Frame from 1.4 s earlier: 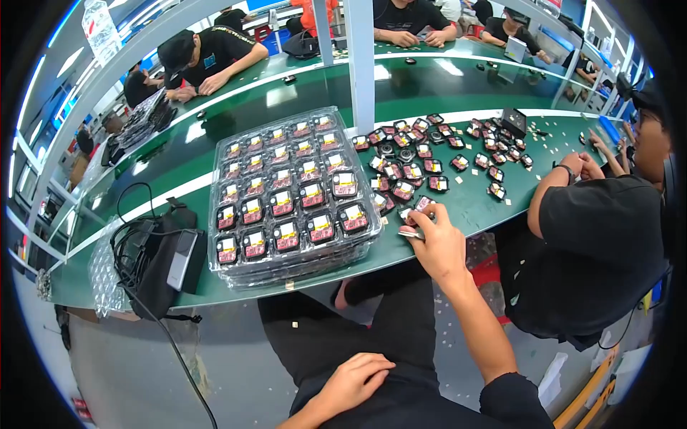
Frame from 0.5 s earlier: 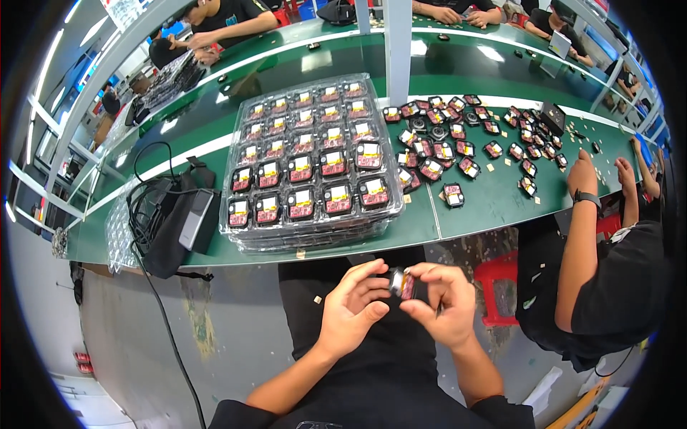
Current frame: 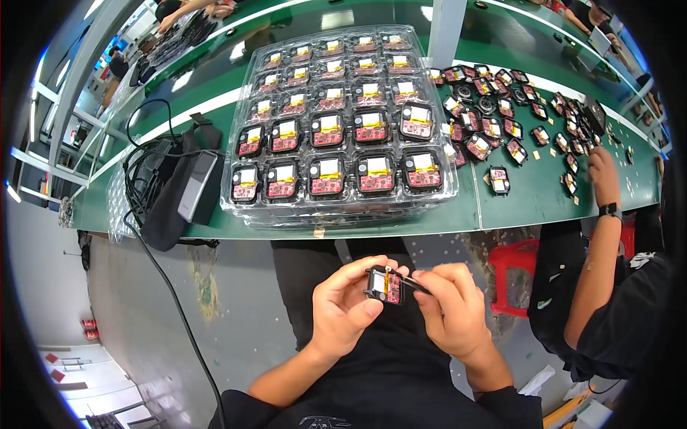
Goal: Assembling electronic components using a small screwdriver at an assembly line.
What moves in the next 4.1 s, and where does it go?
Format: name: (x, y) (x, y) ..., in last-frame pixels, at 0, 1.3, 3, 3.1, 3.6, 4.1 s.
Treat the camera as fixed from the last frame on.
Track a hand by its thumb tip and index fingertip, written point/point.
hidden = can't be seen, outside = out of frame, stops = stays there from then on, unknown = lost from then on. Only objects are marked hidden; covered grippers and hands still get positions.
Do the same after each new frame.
black watch case with red circuit board: (385, 285) (397, 281) (266, 114) (263, 114) (259, 113) (259, 105)
black watch case with red circuit board: (498, 180) (498, 180) (498, 185) (502, 189) (435, 240) (365, 277)
metal tweezers: (414, 285) (414, 273) hidden hidden (457, 285) (411, 312)
left hand: (377, 304)/(382, 256) (391, 299)/(393, 253) (267, 105)/(263, 96) (261, 100)/(255, 94) (256, 99)/(247, 97) (311, 283)/(335, 254)
right hand: (409, 299)/(420, 272) (420, 278)/(418, 264) (500, 203)/(508, 186) (500, 209)/(511, 192) (422, 266)/(457, 236) (372, 308)/(398, 263)

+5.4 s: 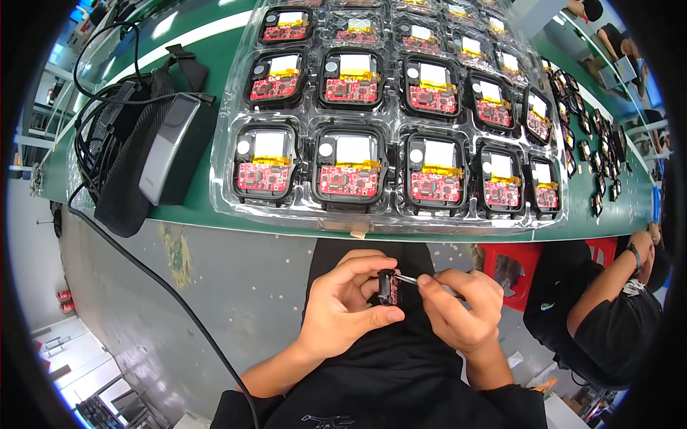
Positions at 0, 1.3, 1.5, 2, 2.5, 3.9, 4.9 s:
black watch case with red circuit board: (388, 289) (388, 285) (393, 287) (397, 284) (394, 284) (398, 286) (339, 25)
left hand: (400, 319)/(393, 260) (399, 310)/(389, 256) (404, 311)/(393, 256) (406, 309)/(395, 257) (405, 311)/(393, 254) (409, 311)/(396, 259) (345, 10)/outside
right hand: (432, 289)/(426, 277) (417, 284)/(421, 274) (415, 287)/(420, 274) (417, 285)/(422, 276) (422, 285)/(426, 275) (422, 288)/(422, 278) (526, 179)/(545, 176)

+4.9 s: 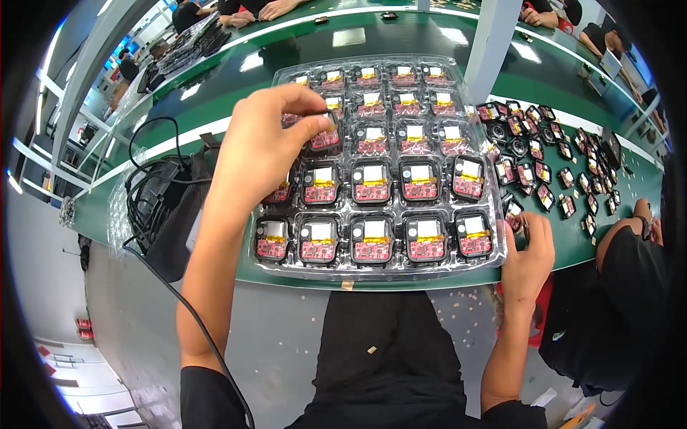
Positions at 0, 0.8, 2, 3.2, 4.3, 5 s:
black watch case with red circuit board: (516, 224) (482, 308) (384, 321) (388, 326) (330, 310) (377, 139)
metal tweezers: hidden hidden (407, 317) (410, 320) hidden (520, 225)
left hand: (321, 125)/(317, 112) (393, 382)/(393, 342) (383, 341)/(385, 299) (386, 345)/(387, 301) (318, 320)/(318, 259) (374, 135)/(368, 128)
right hand: (502, 225)/(521, 217) (457, 333)/(508, 306) (415, 324)/(411, 313) (418, 326)/(416, 316) (514, 226)/(525, 208) (509, 229)/(520, 221)

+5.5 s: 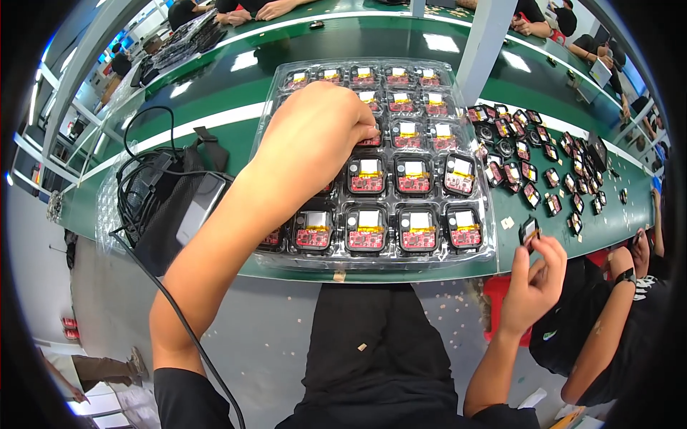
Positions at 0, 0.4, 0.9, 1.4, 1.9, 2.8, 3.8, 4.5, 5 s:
black watch case with red circuit board: (529, 233) (427, 319) (366, 312) (370, 314) (370, 315) (374, 317) (380, 318) (372, 303) (405, 133)
metal tweezers: (488, 283) (458, 351) (400, 318) (391, 307) (401, 312) (391, 312) (394, 313) hidden hidden
left hand: (362, 131)/(358, 127) (426, 355)/(420, 322) (360, 327)/(362, 293) (367, 330)/(365, 293) (370, 329)/(365, 293) (375, 331)/(370, 294) (383, 333)/(375, 294) (369, 328)/(374, 285) (408, 118)/(409, 105)
right hand: (520, 249)/(533, 242) (401, 354)/(439, 321) (383, 335)/(402, 293) (403, 313)/(394, 302) (404, 315)/(395, 304) (395, 318)/(393, 307) (399, 319)/(397, 308) (476, 228)/(488, 203) (473, 227)/(488, 223)

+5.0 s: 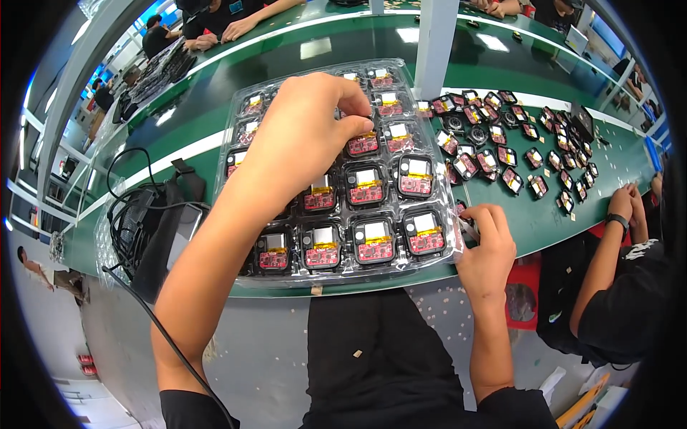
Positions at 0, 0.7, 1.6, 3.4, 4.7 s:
black watch case with red circuit board: (468, 226) (495, 217) (364, 340) (364, 325) (405, 124)
metal tweezers: hidden hidden (396, 351) (381, 320) hidden
left hand: (360, 124)/(360, 110) (351, 148)/(348, 137) (345, 329)/(377, 319) (371, 343)/(359, 309) (394, 115)/(395, 94)
right hand: (452, 223)/(467, 216) (486, 229)/(501, 218) (374, 353)/(380, 322) (388, 325)/(386, 317) (447, 222)/(459, 212)

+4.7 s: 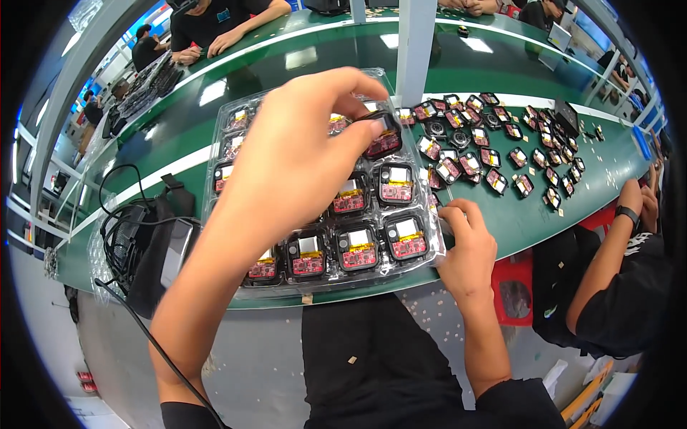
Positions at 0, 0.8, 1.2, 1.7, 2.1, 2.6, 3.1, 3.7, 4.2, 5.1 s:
black watch case with red circuit board: (381, 135) (392, 147) (386, 142) stops
black watch case with red circuit board: (445, 226) (445, 226) (445, 226) (445, 226) (452, 230) (460, 234) (387, 341) (352, 325) (359, 326) (362, 328)
metal tweezers: hidden hidden hidden hidden hidden hidden (425, 369) (383, 320) stops
left hand: (370, 127)/(371, 106) (392, 170)/(378, 132) (395, 167)/(384, 118) (392, 168)/(385, 110) (417, 208)/(390, 145) (415, 200)/(391, 134) (368, 314)/(405, 321) (362, 345)/(353, 303) (373, 346)/(365, 306) (374, 346)/(367, 308)
right hand: (431, 227)/(443, 216) (432, 226)/(442, 218) (435, 226)/(445, 218) (435, 226)/(444, 219) (435, 226)/(445, 217) (446, 230)/(461, 220) (405, 349)/(416, 333) (390, 329)/(383, 311) (395, 327)/(388, 315) (397, 327)/(389, 317)

